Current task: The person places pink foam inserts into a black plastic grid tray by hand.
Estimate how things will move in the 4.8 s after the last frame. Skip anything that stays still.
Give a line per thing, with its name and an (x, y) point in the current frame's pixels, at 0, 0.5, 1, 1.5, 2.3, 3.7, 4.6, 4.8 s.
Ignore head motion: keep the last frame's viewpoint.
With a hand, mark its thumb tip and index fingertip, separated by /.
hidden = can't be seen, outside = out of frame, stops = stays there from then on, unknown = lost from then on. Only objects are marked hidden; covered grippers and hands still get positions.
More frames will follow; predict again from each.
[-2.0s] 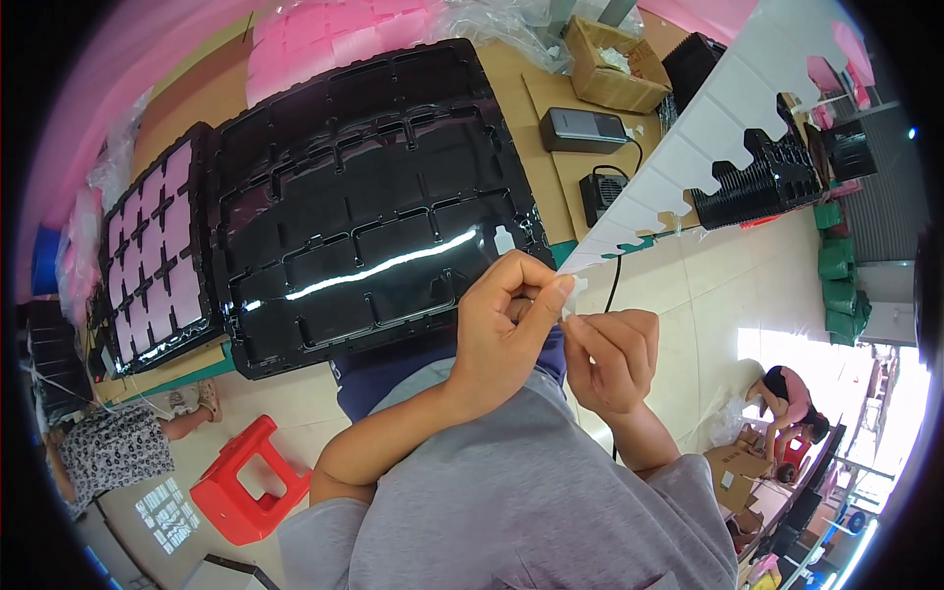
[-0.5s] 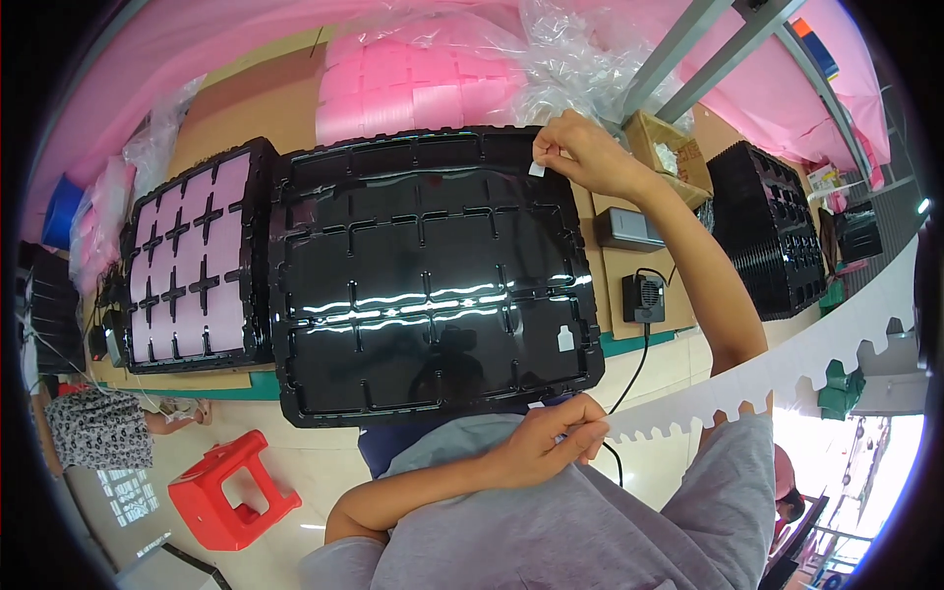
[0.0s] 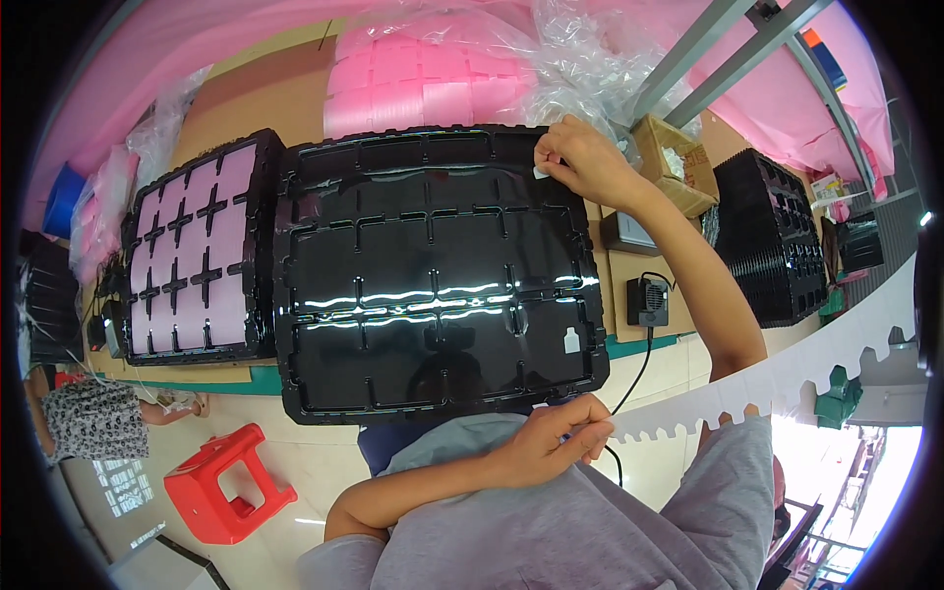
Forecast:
long white notched adhesive tab strip: (774, 376) (788, 348) (704, 353) (502, 241) (361, 222) (502, 369) (566, 274) (583, 281)
left hand: (606, 429)/(603, 438) (587, 422)/(584, 435) (547, 418)/(547, 448) (388, 447)/(389, 418) (337, 425)/(315, 385) (323, 440)/(309, 409) (512, 449)/(507, 442) (531, 440)/(525, 438)
right hand: (551, 164)/(551, 160) (712, 170)/(718, 134) (578, 444)/(575, 428) (395, 374)/(397, 358) (318, 338)/(336, 327) (364, 411)/(356, 407) (523, 443)/(527, 426) (536, 452)/(541, 446)

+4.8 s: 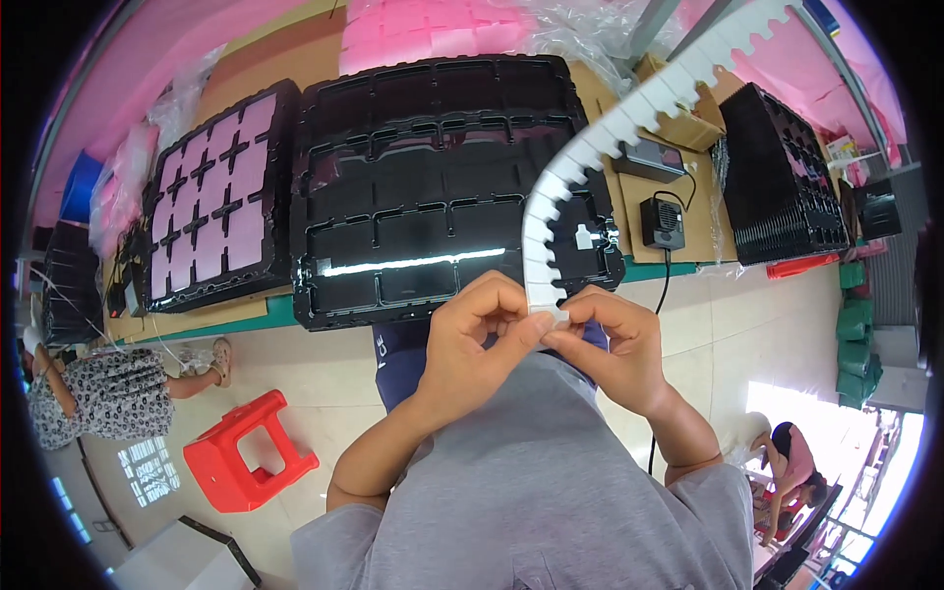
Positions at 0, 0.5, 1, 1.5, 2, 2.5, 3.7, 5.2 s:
long white notched adhesive tab strip: (583, 150) (557, 125) (573, 109) (637, 158) (624, 156) (692, 132) (430, 134) (372, 22)
small white backing paper tab: hidden (552, 307) (595, 169) (341, 114) (336, 126) hidden hidden hidden
left hand: (544, 318)/(538, 318) (537, 289)/(532, 305) (489, 283)/(500, 293) (473, 347)/(483, 364) (473, 341)/(477, 363) (452, 353)/(466, 366) (376, 354)/(369, 325) (311, 269)/(331, 225)
right hand: (551, 341)/(556, 333) (563, 322)/(566, 320) (607, 174)/(606, 174) (344, 105)/(348, 107) (337, 115)/(345, 113) (531, 16)/(532, 7) (359, 187)/(364, 184) (339, 107)/(346, 102)

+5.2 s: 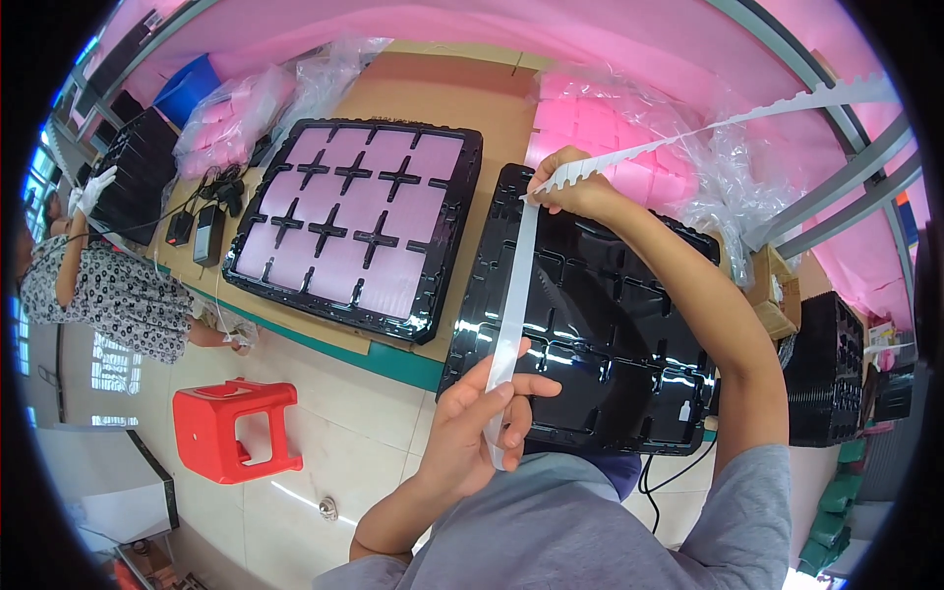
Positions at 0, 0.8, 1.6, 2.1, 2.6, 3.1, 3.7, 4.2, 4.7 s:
long white notched adhesive tab strip: (619, 156) (612, 167) (627, 170) (631, 178) (654, 187) (654, 152) (648, 154) (656, 300) (776, 454)
left hand: (506, 385)/(525, 342) (507, 381)/(525, 340) (506, 377)/(521, 337) (516, 379)/(525, 335) (517, 377)/(525, 339) (526, 376)/(535, 337) (533, 378)/(544, 339) (532, 391)/(542, 351) (646, 484)/(667, 449)
right hand: (531, 200)/(537, 198) (531, 211)/(551, 142) (527, 225)/(556, 146) (552, 228)/(551, 208) (565, 245)/(562, 229) (522, 209)/(549, 160) (530, 199)/(549, 160) (590, 288)/(591, 278) (717, 490)/(706, 478)

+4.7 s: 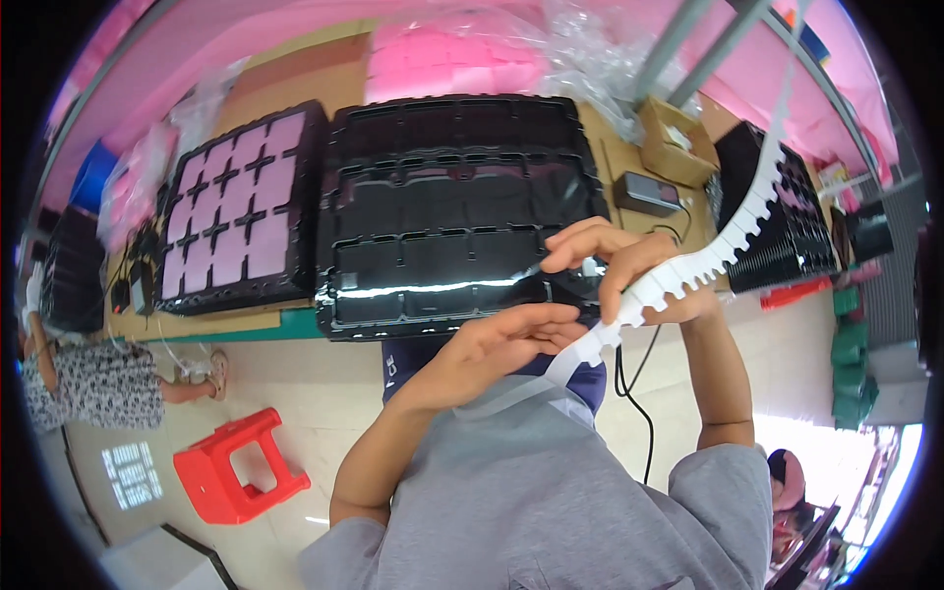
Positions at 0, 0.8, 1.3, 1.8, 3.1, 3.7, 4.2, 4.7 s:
long white notched adhesive tab strip: (701, 265) (640, 188) (642, 189) (649, 174) (718, 258) (674, 250) (637, 167) (628, 158)
small white backing paper tab: hidden hidden (640, 324) (675, 263) hidden hidden hidden hidden
left hand: (532, 342)/(562, 304) (628, 313)/(620, 315) (636, 295)/(628, 306) (623, 281)/(628, 299) (609, 297)/(622, 313) (595, 317)/(611, 323) (594, 266)/(621, 275) (593, 259)/(620, 266)
right hand: (637, 330)/(613, 318) (636, 334)/(642, 329) (646, 333)/(658, 328) (686, 264)/(684, 260) (626, 263)/(623, 258) (615, 169)/(612, 162) (573, 124)/(574, 126) (560, 120)/(558, 120)

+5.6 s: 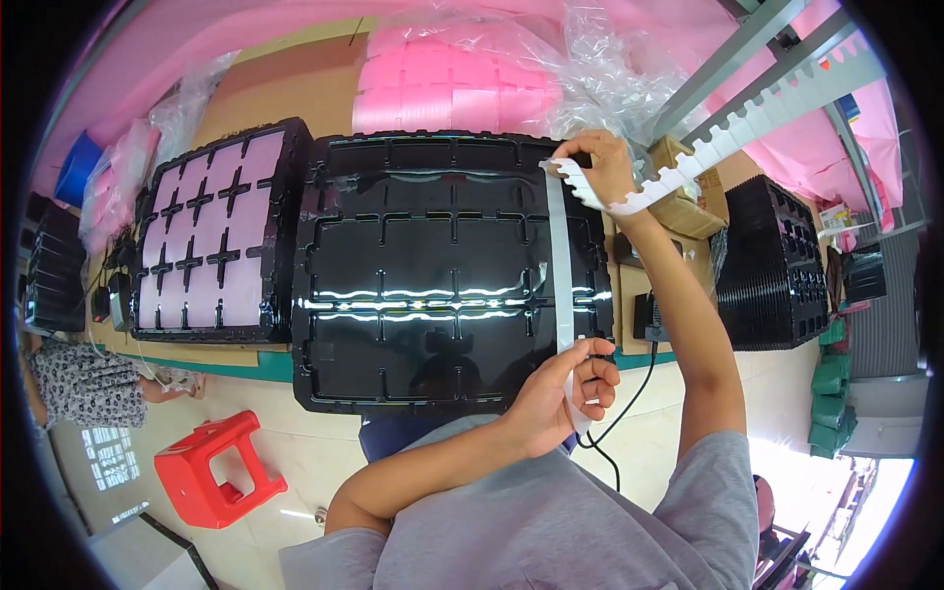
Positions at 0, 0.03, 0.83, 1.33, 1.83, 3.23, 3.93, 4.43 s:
long white notched adhesive tab strip: (631, 204) (633, 198) (638, 183) (638, 173) (649, 253) (720, 309) stops
left hand: (584, 341)/(610, 349) (585, 342)/(611, 350) (598, 333)/(623, 342) (594, 334)/(618, 343) (590, 334)/(615, 340) (577, 334)/(582, 322) (571, 332)/(571, 325) (573, 330)/(573, 330)
right hand: (553, 168)/(560, 153) (553, 168)/(564, 144) (549, 185)/(591, 126) (548, 174)/(588, 116) (579, 225)/(577, 214) outside outside outside

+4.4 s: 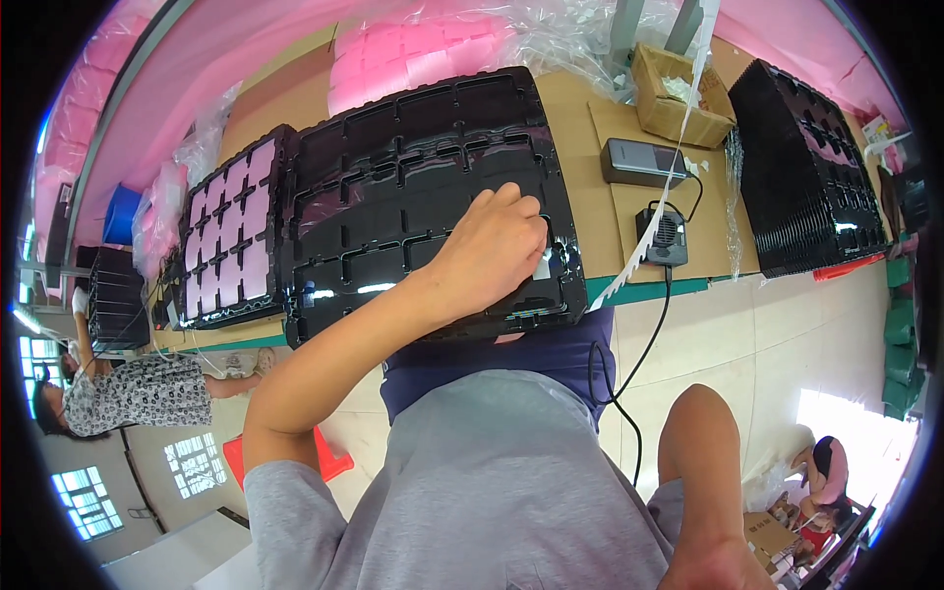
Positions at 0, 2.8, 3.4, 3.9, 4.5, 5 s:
small white backing paper tab: (541, 267) (531, 293) hidden hidden hidden hidden
left hand: (531, 250)/(529, 250) (506, 284)/(512, 278) (619, 65)/(619, 55) (214, 241)/(218, 227) (312, 111)/(316, 109) (351, 115)/(344, 120)

